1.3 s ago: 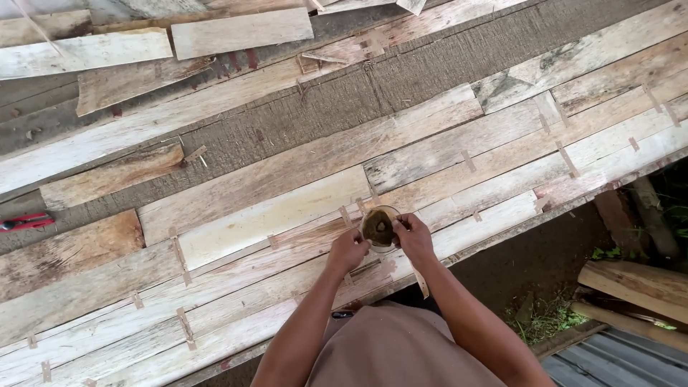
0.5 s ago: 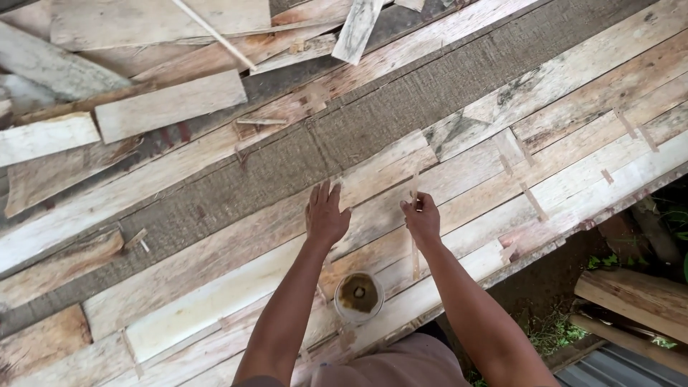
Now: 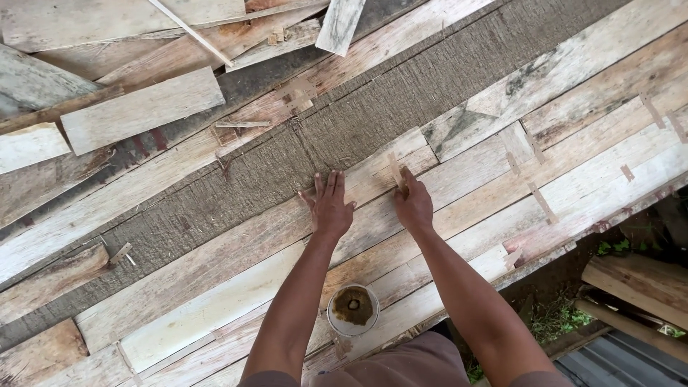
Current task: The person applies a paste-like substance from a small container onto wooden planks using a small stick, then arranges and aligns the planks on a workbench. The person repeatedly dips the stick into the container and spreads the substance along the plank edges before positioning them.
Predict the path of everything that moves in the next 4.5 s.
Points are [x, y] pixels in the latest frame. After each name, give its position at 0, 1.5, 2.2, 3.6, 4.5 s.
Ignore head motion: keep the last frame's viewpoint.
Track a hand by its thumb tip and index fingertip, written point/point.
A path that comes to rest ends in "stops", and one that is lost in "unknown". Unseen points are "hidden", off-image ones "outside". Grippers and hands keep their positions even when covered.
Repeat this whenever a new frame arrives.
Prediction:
thin tan stick-like strip of tape: [396, 172] [398, 178] [403, 183] [404, 225] [355, 333]
left hand: [355, 204]/[341, 173] [349, 205]/[344, 178] [312, 227]/[293, 192] [303, 228]/[299, 207] [334, 322]/[335, 321]
right hand: [396, 191]/[404, 169] [394, 192]/[401, 173] [394, 190]/[404, 171] [395, 199]/[394, 197] [376, 353]/[376, 345]

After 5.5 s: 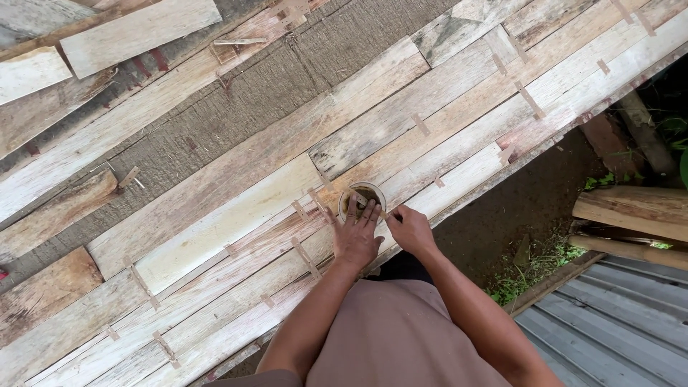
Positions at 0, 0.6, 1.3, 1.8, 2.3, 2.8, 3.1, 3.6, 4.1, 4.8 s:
thin tan stick-like strip of tape: [387, 216] [393, 226] [315, 175] [316, 180] [318, 172] [324, 179] [325, 184] [327, 188] [335, 187] [332, 144]
left hand: [383, 238]/[378, 207] [390, 243]/[377, 209] [276, 146]/[284, 143] [280, 150]/[282, 140] [293, 163]/[301, 144] [315, 182]/[313, 154] [311, 200]/[317, 166] [307, 213]/[320, 169] [307, 211]/[323, 167] [308, 145]/[287, 112]
right hand: [388, 219]/[390, 222] [407, 235]/[404, 244] [334, 200]/[335, 206] [327, 200]/[330, 205] [331, 195]/[333, 202] [332, 197]/[333, 204] [337, 199]/[339, 207] [336, 200]/[340, 207] [352, 182]/[349, 190] [311, 159]/[331, 150]

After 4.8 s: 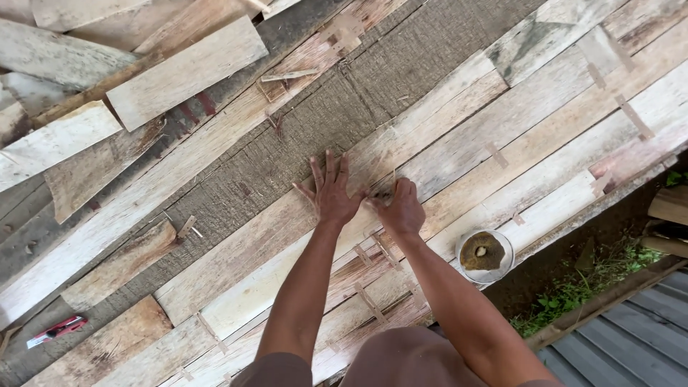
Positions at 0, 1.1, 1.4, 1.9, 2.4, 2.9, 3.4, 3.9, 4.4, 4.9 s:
thin tan stick-like strip of tape: [393, 183] [372, 176] [368, 183] [375, 176] [373, 175] [483, 143] [520, 61] [518, 67] [507, 68] [536, 73]
left hand: [368, 186]/[343, 151] [364, 185]/[344, 150] [365, 188]/[346, 152] [370, 193]/[349, 153] [366, 191]/[349, 159] [417, 154]/[397, 128] [501, 71]/[471, 48] [495, 85]/[473, 58] [502, 84]/[473, 61] [485, 97]/[475, 78]
right hand: [371, 200]/[393, 190] [369, 203]/[389, 191] [372, 205]/[389, 191] [368, 209]/[388, 194] [369, 208]/[388, 194] [475, 146]/[481, 141] [528, 83]/[529, 57] [526, 79]/[524, 56] [526, 82]/[522, 54] [540, 81]/[528, 79]

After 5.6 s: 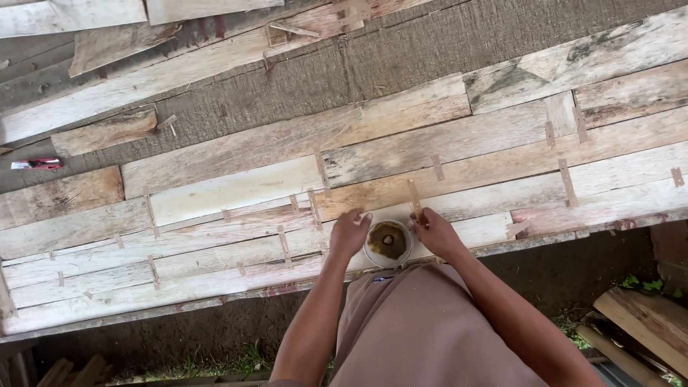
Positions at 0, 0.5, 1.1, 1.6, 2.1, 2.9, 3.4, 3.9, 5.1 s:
small round plastic container with brown contents: [388, 242] [414, 226] [517, 165] [510, 118] [523, 113] [523, 113] [479, 126] [474, 129] [474, 129]
thin tan stick-like strip of tape: [415, 201] [441, 186] [554, 122] [551, 96] [536, 112] [572, 135] [576, 127] [552, 124] [556, 140]
left hand: [372, 216]/[363, 213] [412, 223]/[399, 218] [504, 168]/[490, 161] [493, 134]/[481, 130] [555, 147]/[537, 114] [546, 144]/[540, 114] [512, 149]/[506, 115] [545, 123]/[553, 95] [554, 110]/[547, 94]
right hand: [410, 222]/[418, 226] [432, 211]/[439, 219] [539, 148]/[547, 161] [559, 116]/[546, 117] [552, 121]/[557, 120] [580, 133]/[583, 131] [580, 128]/[576, 131] [558, 130]/[553, 138] [558, 127]/[552, 137]

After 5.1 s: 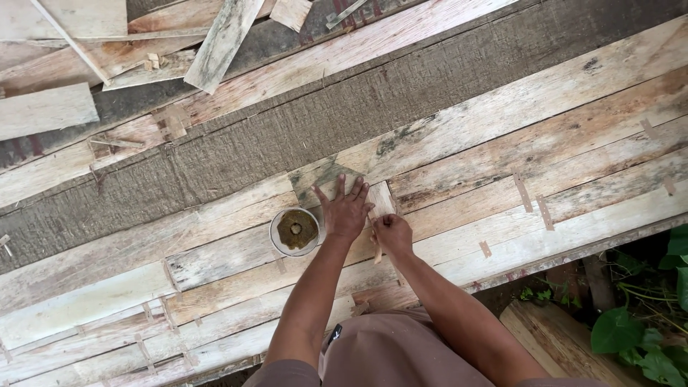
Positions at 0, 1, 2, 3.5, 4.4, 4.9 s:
thin tan stick-like strip of tape: [375, 231] [377, 194] [363, 183] [308, 260] [314, 225] [313, 222]
left hand: [370, 203]/[367, 184] [370, 206]/[354, 174] [363, 214]/[351, 176] [287, 257]/[285, 254] [307, 226]/[279, 197] [315, 225]/[294, 182]
right hand: [374, 220]/[373, 227] [371, 202]/[383, 198] [360, 183]/[378, 184] [322, 267]/[327, 262] [318, 222]/[325, 221] [319, 221]/[324, 218]

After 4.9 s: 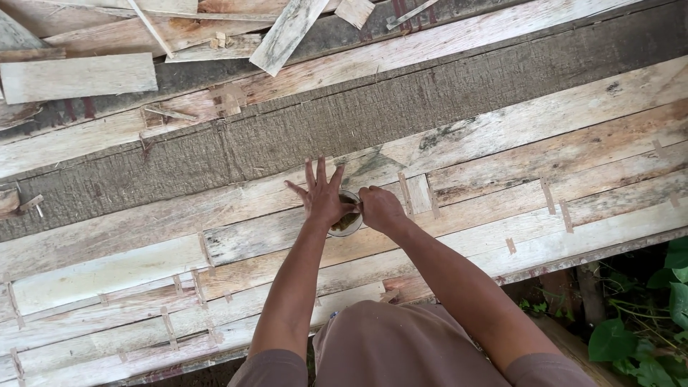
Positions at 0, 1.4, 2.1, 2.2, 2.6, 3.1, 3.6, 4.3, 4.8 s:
thin tan stick-like strip of tape: [356, 206] [428, 203] [430, 202] [429, 201] [434, 196] [430, 195] [447, 208] [440, 186] [437, 185]
left hand: [359, 209]/[342, 167] [409, 198]/[430, 178] [426, 189]/[431, 180] [428, 187]/[430, 179] [432, 184]/[436, 163] [439, 188]/[436, 146] [439, 190]/[440, 149] [433, 167]/[422, 135] [437, 167]/[425, 134]
right hand: [360, 206]/[365, 204] [435, 199]/[433, 205] [433, 201]/[433, 210] [432, 202]/[433, 210] [436, 202]/[436, 209] [435, 203]/[430, 213] [453, 207]/[450, 211] [434, 189]/[453, 181] [432, 190]/[453, 182]

